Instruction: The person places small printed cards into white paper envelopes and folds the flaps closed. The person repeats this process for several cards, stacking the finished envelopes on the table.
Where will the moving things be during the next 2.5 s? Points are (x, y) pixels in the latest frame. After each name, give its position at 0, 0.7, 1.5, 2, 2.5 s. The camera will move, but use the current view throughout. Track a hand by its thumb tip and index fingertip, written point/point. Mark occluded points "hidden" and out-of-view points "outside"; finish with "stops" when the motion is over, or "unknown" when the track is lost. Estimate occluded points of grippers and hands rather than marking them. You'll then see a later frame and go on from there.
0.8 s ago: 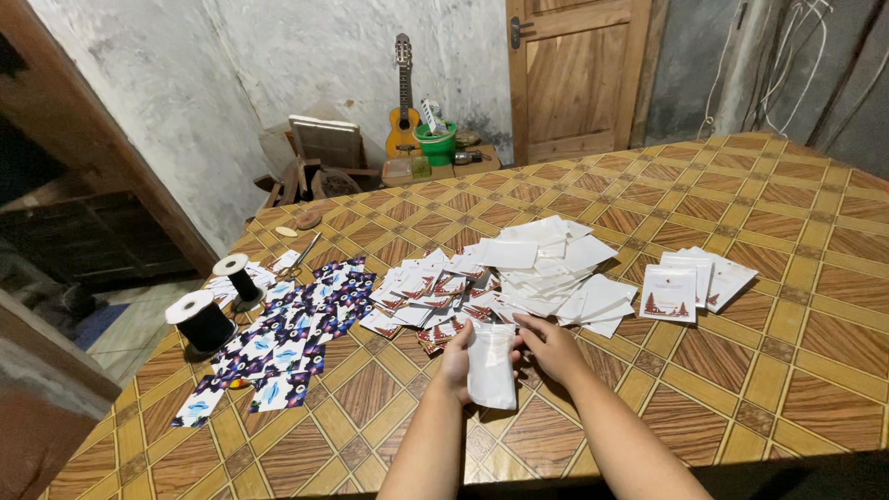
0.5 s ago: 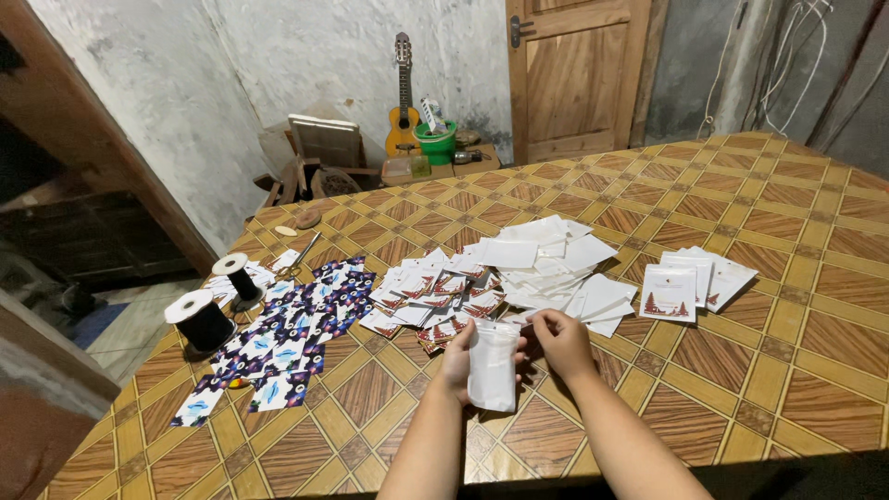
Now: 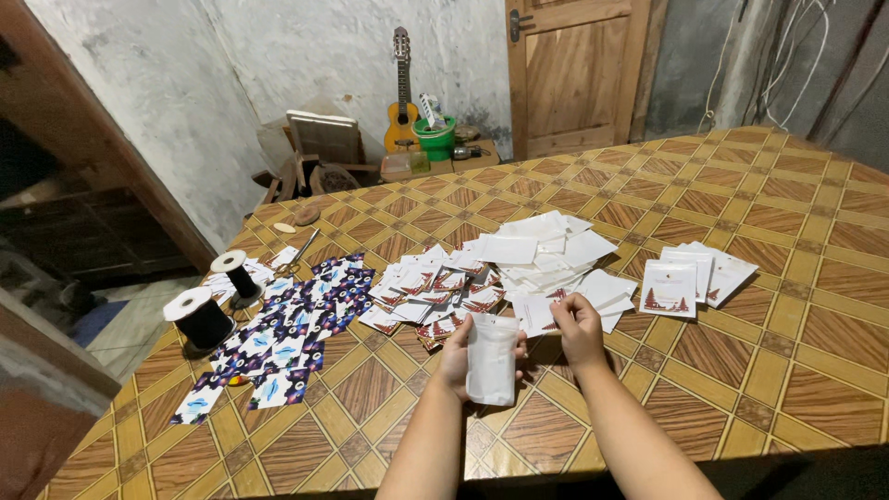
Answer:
left hand: (470, 312)/(519, 331) (473, 318)/(510, 327) (468, 311)/(511, 328) (463, 311)/(509, 325) (472, 316)/(500, 315)
right hand: (553, 305)/(559, 317) (538, 310)/(543, 297) (532, 321)/(547, 284) (533, 319)/(536, 307) (543, 314)/(555, 298)

